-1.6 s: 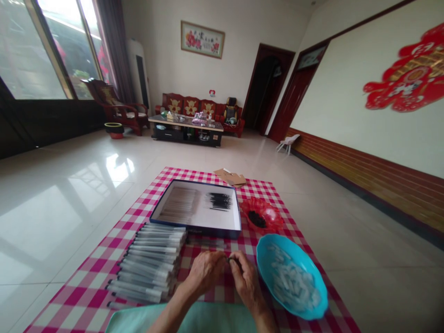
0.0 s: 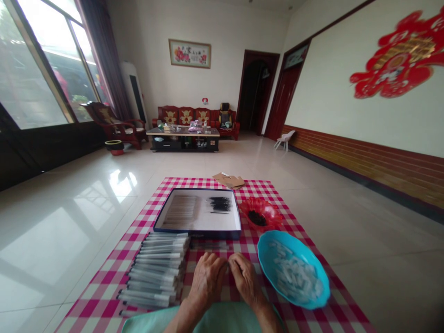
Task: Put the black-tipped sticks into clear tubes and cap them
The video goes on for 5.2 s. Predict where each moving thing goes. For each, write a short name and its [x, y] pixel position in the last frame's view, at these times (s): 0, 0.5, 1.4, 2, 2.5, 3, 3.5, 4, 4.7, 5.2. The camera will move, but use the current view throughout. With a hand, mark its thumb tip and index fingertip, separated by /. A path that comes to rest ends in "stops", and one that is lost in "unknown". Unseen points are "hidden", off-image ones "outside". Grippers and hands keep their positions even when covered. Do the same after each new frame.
clear pen tube: hidden hidden [218, 245] [209, 242] [214, 243] [220, 245] [222, 247] [227, 255] [232, 258] [231, 257]
translucent pen cap: hidden hidden hidden hidden hidden hidden hidden [246, 240] [237, 252] [238, 249]
left hand: [223, 264]/[226, 271] [224, 265]/[227, 269] [224, 260]/[226, 260] [215, 248]/[215, 239] [216, 251]/[217, 246] [220, 253]/[220, 245] [222, 256]/[223, 248] [226, 263]/[229, 252] [228, 266]/[234, 259] [229, 263]/[236, 262]
right hand: [231, 259]/[229, 268] [231, 260]/[228, 268] [241, 251]/[233, 265] [228, 255]/[217, 280] [218, 263]/[213, 280] [272, 244]/[267, 243] [275, 246]/[271, 247] [247, 241]/[243, 242] [237, 247]/[235, 253] [239, 249]/[235, 242]

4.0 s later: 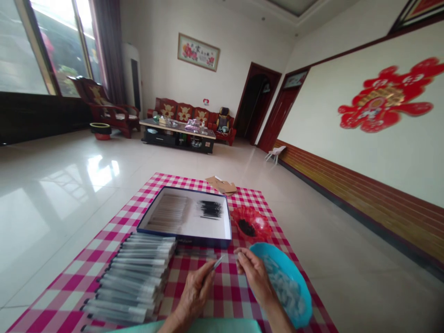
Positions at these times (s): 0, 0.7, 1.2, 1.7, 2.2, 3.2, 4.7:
clear pen tube: [216, 265] [221, 270] [220, 269] [218, 271] [218, 275] [209, 262] hidden
translucent pen cap: [238, 251] [227, 264] [228, 260] [226, 265] [224, 269] [217, 264] hidden
left hand: [214, 274]/[218, 262] [216, 278]/[222, 271] [217, 275]/[224, 273] [208, 281]/[217, 266] [208, 284]/[218, 266] [201, 265]/[205, 265] [175, 218]/[174, 213]
right hand: [239, 252]/[233, 253] [228, 258]/[225, 264] [230, 260]/[224, 252] [226, 263]/[222, 258] [226, 265]/[224, 261] [233, 271]/[231, 265] [228, 274]/[225, 269]

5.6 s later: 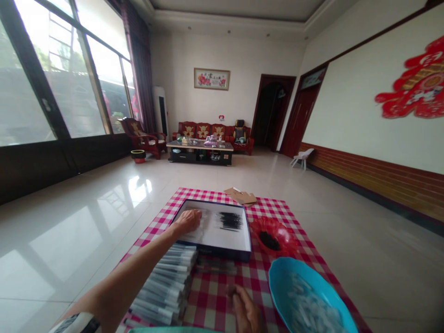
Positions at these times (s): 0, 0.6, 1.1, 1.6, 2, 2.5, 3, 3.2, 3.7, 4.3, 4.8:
clear pen tube: hidden [218, 255] [221, 255] [222, 254] [226, 260] [238, 280] stops
black-tipped ink refill: hidden hidden [225, 227] [233, 230] [240, 234] [257, 268] [245, 276] hidden hidden hidden hidden
left hand: [202, 222]/[202, 218] [219, 254]/[223, 253] [223, 258]/[228, 259] [222, 256]/[230, 260] [225, 262]/[232, 256] [239, 283]/[246, 277] [239, 284]/[245, 275] [237, 282]/[241, 273] stops
right hand: [234, 293]/[228, 287] [225, 289]/[217, 280] [232, 230]/[228, 230] [224, 227]/[222, 229] [240, 225]/[244, 217] [266, 263]/[283, 250] [249, 276]/[248, 272] [246, 281]/[240, 272] [274, 250]/[268, 243] [271, 234]/[272, 233] [251, 271]/[246, 265]

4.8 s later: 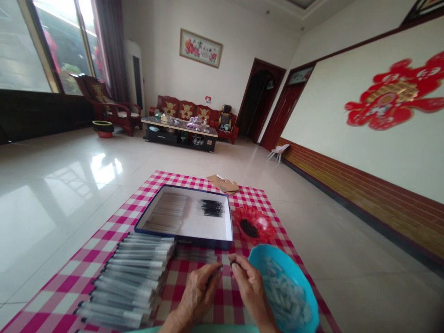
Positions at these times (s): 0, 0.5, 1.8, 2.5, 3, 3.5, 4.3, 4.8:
clear pen tube: [218, 269] [221, 273] hidden hidden [204, 254] [221, 270] stops
small black end plug: [232, 265] [226, 272] hidden hidden hidden hidden hidden hidden
left hand: [217, 276]/[223, 265] [220, 280]/[228, 269] [218, 274]/[220, 280] [221, 277]/[222, 283] [212, 265]/[211, 254] [218, 278]/[221, 288] [218, 272]/[220, 276] [217, 273]/[218, 278]
right hand: [234, 263]/[229, 257] [229, 270]/[225, 268] [225, 273]/[222, 275] [224, 270]/[221, 288] [222, 268]/[213, 287] [219, 296]/[214, 316] [271, 262]/[268, 260] [272, 260]/[269, 259]

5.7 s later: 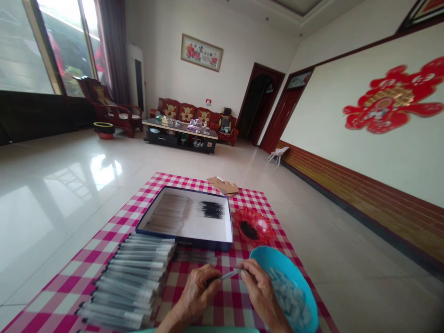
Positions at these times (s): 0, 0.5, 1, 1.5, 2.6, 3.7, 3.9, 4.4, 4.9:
clear pen tube: [226, 276] [225, 277] [225, 278] [225, 276] [228, 273] [223, 268] [209, 262] [201, 263] hidden
translucent pen cap: [239, 269] [238, 272] [236, 274] [233, 274] [236, 263] [232, 261] [217, 257] [212, 263] hidden
left hand: [220, 279]/[222, 286] [221, 279]/[219, 290] [221, 280]/[221, 291] [218, 278]/[220, 288] [224, 276]/[225, 292] [217, 275]/[219, 284] [199, 271]/[205, 268] [194, 272]/[197, 275] [188, 268]/[193, 268]
right hand: [244, 270]/[236, 268] [239, 273]/[233, 268] [237, 272]/[235, 280] [234, 265]/[236, 280] [240, 261]/[236, 256] [241, 260]/[234, 250] [242, 263]/[237, 254] [231, 267]/[228, 259] [224, 268]/[222, 259]

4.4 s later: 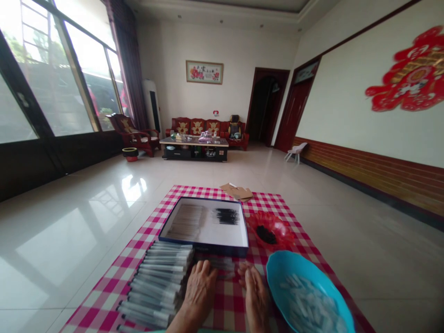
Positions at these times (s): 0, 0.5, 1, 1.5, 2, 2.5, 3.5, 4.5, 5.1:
left hand: [212, 277]/[216, 280] [207, 273]/[212, 273] [208, 262]/[210, 266] [188, 231]/[187, 227] [190, 228]/[189, 225] [231, 267]/[231, 272] [228, 272]/[231, 276] [228, 270]/[232, 255] [226, 269]/[232, 260]
right hand: [247, 271]/[244, 263] [240, 272]/[238, 264] [240, 272]/[238, 266] [248, 269]/[242, 267] [247, 269]/[242, 267] [249, 271]/[242, 265] [244, 269]/[243, 266] [222, 222]/[219, 223] [221, 214]/[220, 215]

